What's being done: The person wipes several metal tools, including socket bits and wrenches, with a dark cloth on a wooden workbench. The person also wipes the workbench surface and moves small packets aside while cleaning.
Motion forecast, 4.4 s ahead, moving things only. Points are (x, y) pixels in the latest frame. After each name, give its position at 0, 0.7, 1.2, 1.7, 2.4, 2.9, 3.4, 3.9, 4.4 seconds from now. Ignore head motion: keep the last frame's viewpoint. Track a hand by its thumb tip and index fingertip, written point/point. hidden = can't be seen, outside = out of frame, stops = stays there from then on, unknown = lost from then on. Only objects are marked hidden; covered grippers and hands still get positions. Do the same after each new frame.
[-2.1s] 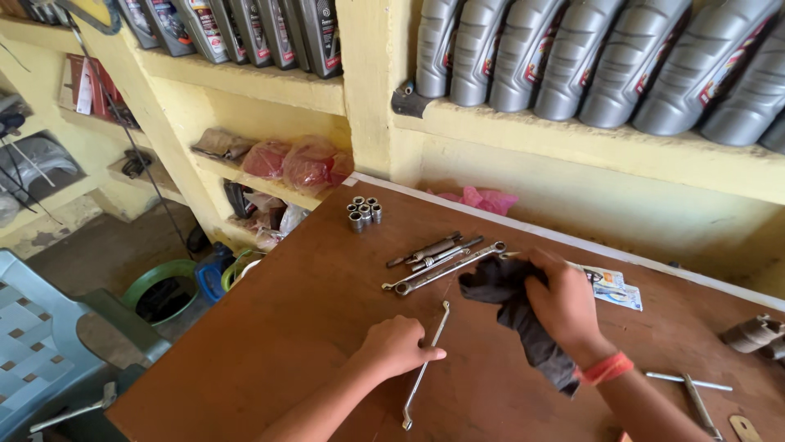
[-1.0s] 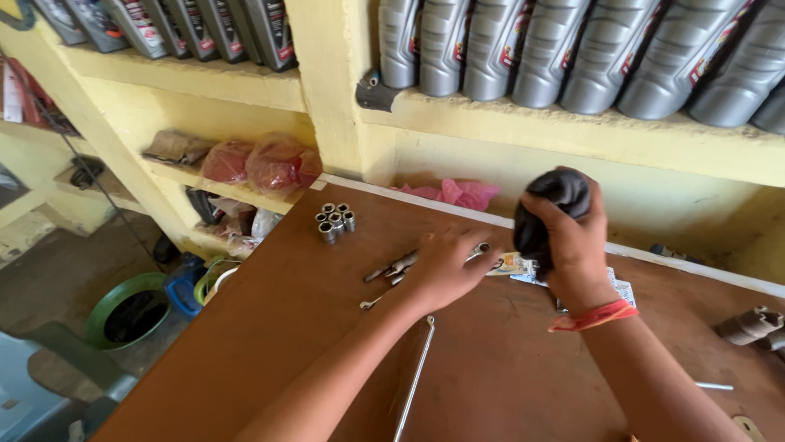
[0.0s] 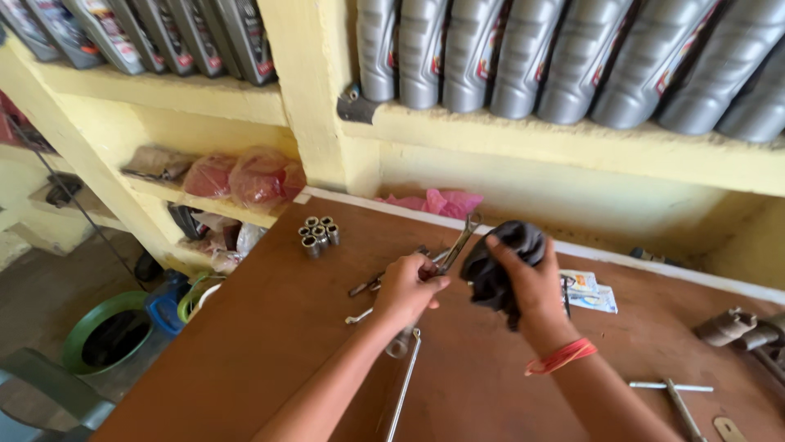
dark cloth: (500, 268) (479, 219) (480, 234) (468, 225) (466, 225) (431, 268) (398, 288) (415, 307) (427, 327)
large ring spanner: (435, 282) (413, 274) (386, 265) (373, 287) (365, 275) (339, 288) (337, 299) (321, 305) (290, 320)
left hand: (446, 279)/(435, 279) (411, 287)/(415, 271) (394, 255)/(411, 270) (399, 273)/(402, 270) (371, 262)/(388, 283) (348, 279)/(360, 291) (345, 285)/(361, 306) (338, 298)/(344, 310) (324, 304)/(323, 309)
right hand: (491, 242)/(512, 231) (457, 214)/(482, 185) (463, 250)/(478, 172) (450, 238)/(446, 191) (454, 221)/(478, 174) (430, 251)/(427, 208) (401, 262)/(395, 228) (396, 277)/(392, 227) (396, 286)/(388, 257)

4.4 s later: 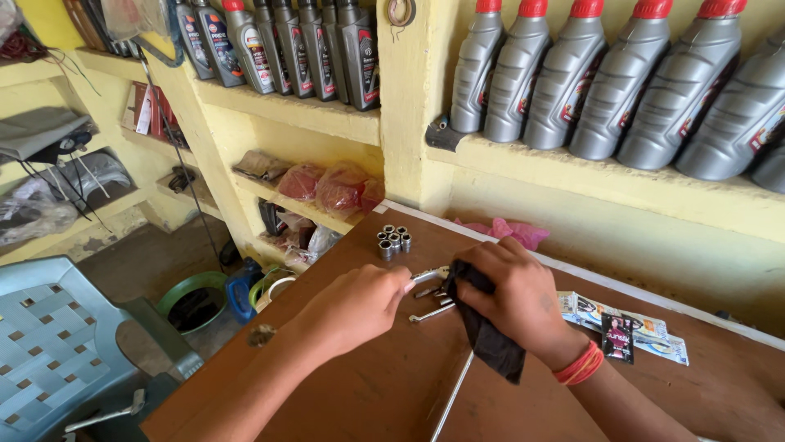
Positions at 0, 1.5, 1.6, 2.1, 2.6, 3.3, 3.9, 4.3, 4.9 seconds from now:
dark cloth: (487, 325) (422, 280) (420, 285) (415, 304) (412, 314) (495, 282) (556, 300) (525, 354) (531, 350)
large ring spanner: (374, 296) (392, 222) (387, 218) (347, 231) (350, 237) (371, 237) (426, 343) (416, 391) (424, 394)
left hand: (400, 290)/(397, 295) (379, 209)/(406, 202) (378, 202)/(398, 203) (310, 189)/(338, 207) (315, 185)/(342, 200) (302, 188)/(337, 204) (455, 272)/(456, 288) (440, 342)/(438, 334) (449, 349)/(438, 353)
right hand: (463, 285)/(461, 260) (402, 268)/(420, 214) (401, 281)/(419, 218) (406, 312)/(412, 241) (406, 313)/(406, 261) (487, 262)/(500, 223) (546, 286)/(545, 257) (509, 338)/(515, 305) (517, 338)/(520, 314)

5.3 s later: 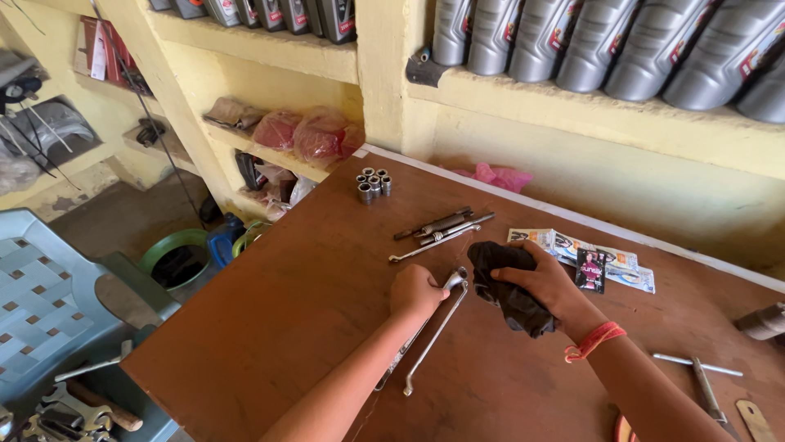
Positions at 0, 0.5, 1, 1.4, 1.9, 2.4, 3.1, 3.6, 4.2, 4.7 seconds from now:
dark cloth: (508, 285) (519, 305) (507, 315) (515, 320) (484, 276) (555, 235) (515, 248) (468, 221) (485, 183) (498, 191)
large ring spanner: (417, 327) (422, 332) (425, 328) (424, 328) (439, 306) stops
slim ring spanner: (434, 243) (434, 243) (434, 243) (434, 243) (434, 243) (434, 243) (439, 240) (459, 196) (475, 167) (475, 179)
left hand: (449, 293)/(435, 296) (443, 314)/(429, 308) (446, 333)/(428, 309) (440, 330)/(423, 311) (490, 287)/(479, 236) (535, 270)/(518, 216) (415, 256)/(413, 256) (440, 238)/(445, 227) (461, 230)/(458, 223) (467, 231)/(474, 230)
right hand: (493, 273)/(497, 252) (506, 281)/(501, 282) (487, 284)/(500, 283) (497, 289)/(509, 286) (482, 233)/(491, 223) (535, 227)/(554, 204) (498, 242)/(517, 226) (456, 217)/(481, 191) (468, 180)/(497, 149) (488, 187)/(503, 152)

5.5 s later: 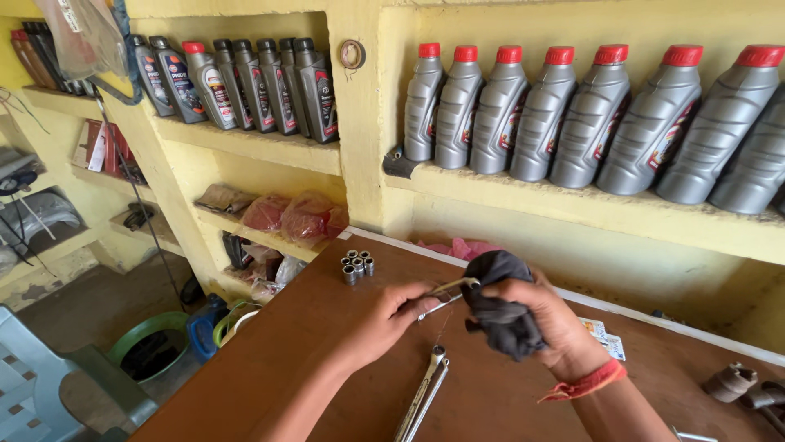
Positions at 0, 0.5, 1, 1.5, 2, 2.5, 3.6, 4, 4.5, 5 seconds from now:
dark cloth: (503, 304) (461, 296) (446, 303) (486, 304) (510, 286) (531, 250) (473, 249) (461, 256) (474, 279) (519, 269)
slim ring spanner: (435, 293) (430, 257) (405, 268) (390, 280) (424, 282) (456, 303) (461, 256) (418, 226) (384, 251) (452, 326)
left hand: (435, 304)/(440, 302) (430, 242)/(446, 242) (388, 238)/(392, 243) (361, 246)/(379, 248) (396, 267)/(408, 270) (428, 326)/(438, 345) (445, 201)/(439, 214) (393, 175)/(394, 196) (323, 218)/(333, 233) (423, 373)/(417, 385)
right hand: (489, 289)/(474, 278) (447, 303)/(459, 257) (439, 332)/(443, 271) (471, 303)/(478, 269) (497, 278)/(505, 263) (517, 234)/(528, 225) (457, 257)/(459, 227) (446, 271)/(449, 229) (456, 283)/(454, 249) (509, 255)/(509, 249)

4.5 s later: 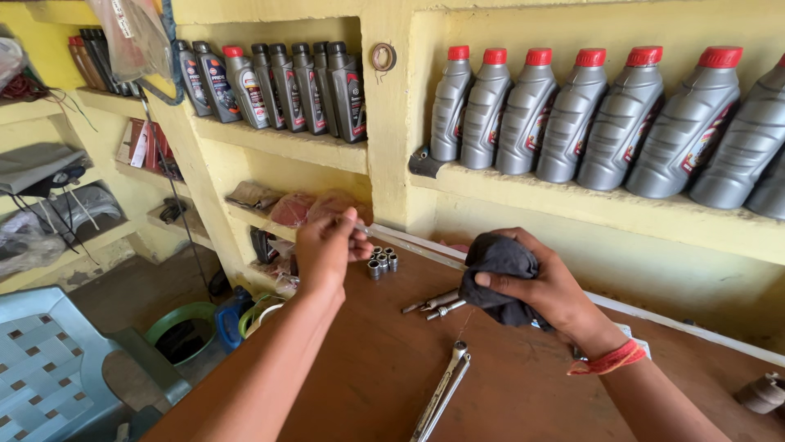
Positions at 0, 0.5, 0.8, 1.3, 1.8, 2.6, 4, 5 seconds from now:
dark cloth: (499, 276) (545, 270) (527, 328) (493, 343) (498, 351) (499, 357) (506, 328) (545, 252)
slim ring spanner: (411, 246) (476, 326) (468, 384) (443, 425) (442, 423) (450, 412) stops
sliding T-bar socket handle: (446, 308) (446, 308) (446, 308) (446, 308) (446, 308) (446, 308) (472, 298) (506, 306)
left hand: (351, 213)/(360, 228) (446, 369)/(439, 381) (448, 413)/(426, 423) outside outside (441, 440)/(417, 441) (459, 319)/(450, 316) (499, 320)/(488, 319)
right hand: (481, 280)/(480, 246) (536, 255)/(535, 249) (514, 313)/(523, 306) (481, 349)/(505, 330) (483, 353)/(505, 333) (483, 352)/(499, 336) (495, 311)/(506, 309) (537, 237)/(551, 228)

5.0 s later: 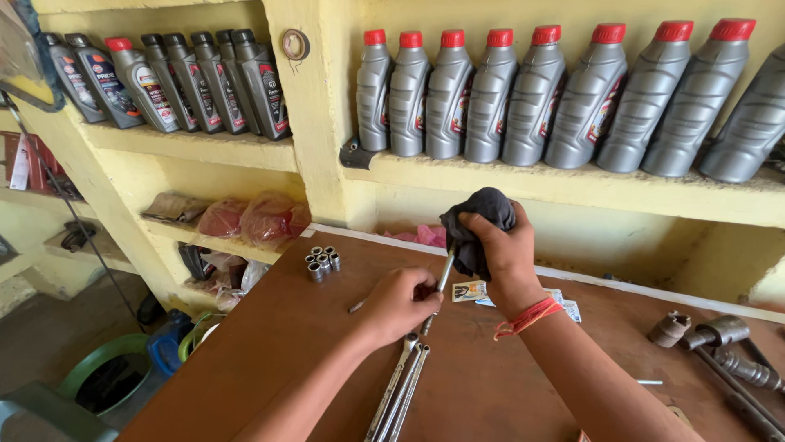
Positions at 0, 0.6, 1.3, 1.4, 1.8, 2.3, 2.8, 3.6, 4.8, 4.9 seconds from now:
dark cloth: (477, 228) (481, 225) (465, 261) (467, 264) (471, 255) (490, 254) (472, 285) (459, 346) (453, 335) (453, 326)
sliding T-bar socket handle: (439, 289) (436, 288) (402, 223) (403, 227) (421, 253) (418, 264) (432, 358) (412, 400) (406, 405) (406, 405)
left hand: (442, 299)/(433, 299) (444, 280)/(448, 278) (406, 221)/(413, 215) (406, 222)/(410, 211) (426, 267)/(424, 260) (425, 269)/(425, 270) (451, 344)/(427, 354) (424, 387)/(410, 395) (406, 322)/(394, 323) (395, 306)/(385, 297)
right hand: (468, 215)/(480, 204) (474, 208)/(482, 197) (446, 265)/(433, 239) (450, 271)/(441, 243) (458, 280)/(453, 235) (470, 265)/(476, 229) (462, 276)/(454, 275) (441, 345)/(447, 332) (438, 327)/(441, 314) (438, 319)/(443, 307)

